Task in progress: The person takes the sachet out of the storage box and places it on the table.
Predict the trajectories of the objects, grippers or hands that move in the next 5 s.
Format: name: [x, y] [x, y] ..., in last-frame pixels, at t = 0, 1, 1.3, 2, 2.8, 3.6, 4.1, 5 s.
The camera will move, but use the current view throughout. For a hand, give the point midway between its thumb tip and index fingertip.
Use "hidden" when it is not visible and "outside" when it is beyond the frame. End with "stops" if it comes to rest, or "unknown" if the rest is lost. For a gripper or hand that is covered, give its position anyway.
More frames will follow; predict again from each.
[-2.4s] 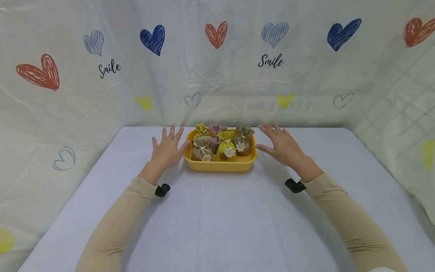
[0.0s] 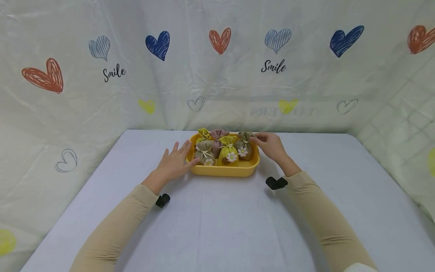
brown fabric sachet with white flower: [245, 147] [244, 148] [245, 146] [246, 141] [254, 138] [268, 141] [278, 139] [295, 141]
right hand: [257, 137] [253, 135] [255, 132] [257, 127] [267, 121] [282, 122] [293, 121] [311, 123]

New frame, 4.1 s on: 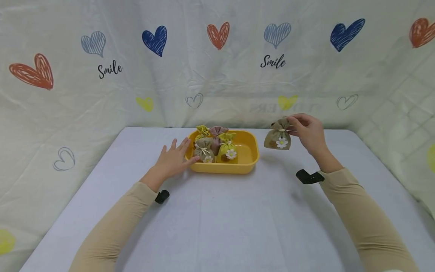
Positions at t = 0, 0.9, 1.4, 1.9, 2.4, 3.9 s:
brown fabric sachet with white flower: [278, 136] [294, 138] [302, 138] [308, 140] [308, 143] [306, 144]
right hand: [293, 118] [311, 119] [320, 119] [327, 122] [328, 125] [330, 128]

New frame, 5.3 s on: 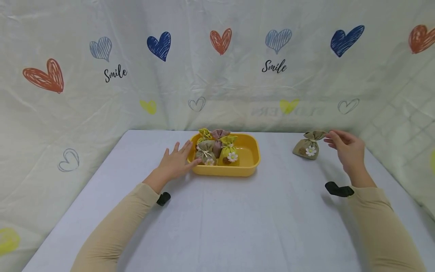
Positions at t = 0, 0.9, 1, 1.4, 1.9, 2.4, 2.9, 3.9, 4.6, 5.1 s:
right hand: [336, 131] [314, 136] [309, 137] [293, 139] [274, 141] [257, 145] [248, 143] [243, 141] stops

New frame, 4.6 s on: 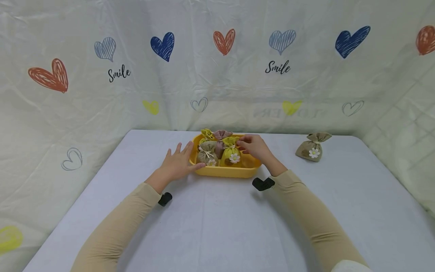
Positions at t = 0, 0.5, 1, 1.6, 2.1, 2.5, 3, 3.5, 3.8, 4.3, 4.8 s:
yellow fabric sachet with white flower: [231, 153] [231, 153] [232, 153] [235, 148] [240, 146] [244, 145] [249, 145] [258, 146] [264, 146] [275, 148] [283, 147]
right hand: [243, 142] [242, 141] [243, 141] [247, 135] [253, 132] [257, 132] [263, 131] [273, 131] [280, 131] [292, 133] [299, 133]

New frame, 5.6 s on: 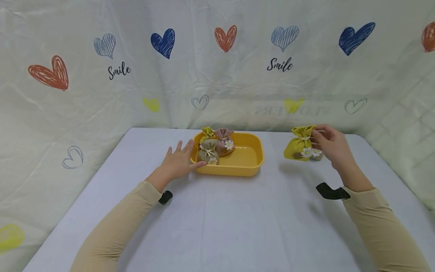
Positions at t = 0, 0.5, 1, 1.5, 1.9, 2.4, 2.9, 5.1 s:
yellow fabric sachet with white flower: [299, 146] [309, 147] [316, 147] [324, 148] [331, 151] [340, 154] stops
right hand: [316, 131] [326, 132] [334, 131] [343, 133] [351, 137] [361, 141] [368, 141] [367, 138]

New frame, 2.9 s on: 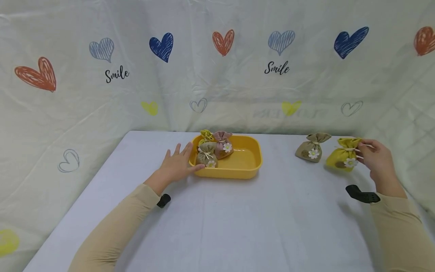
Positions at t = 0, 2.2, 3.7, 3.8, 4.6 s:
right hand: [365, 142] [363, 140] [354, 135] [352, 134] [327, 134]

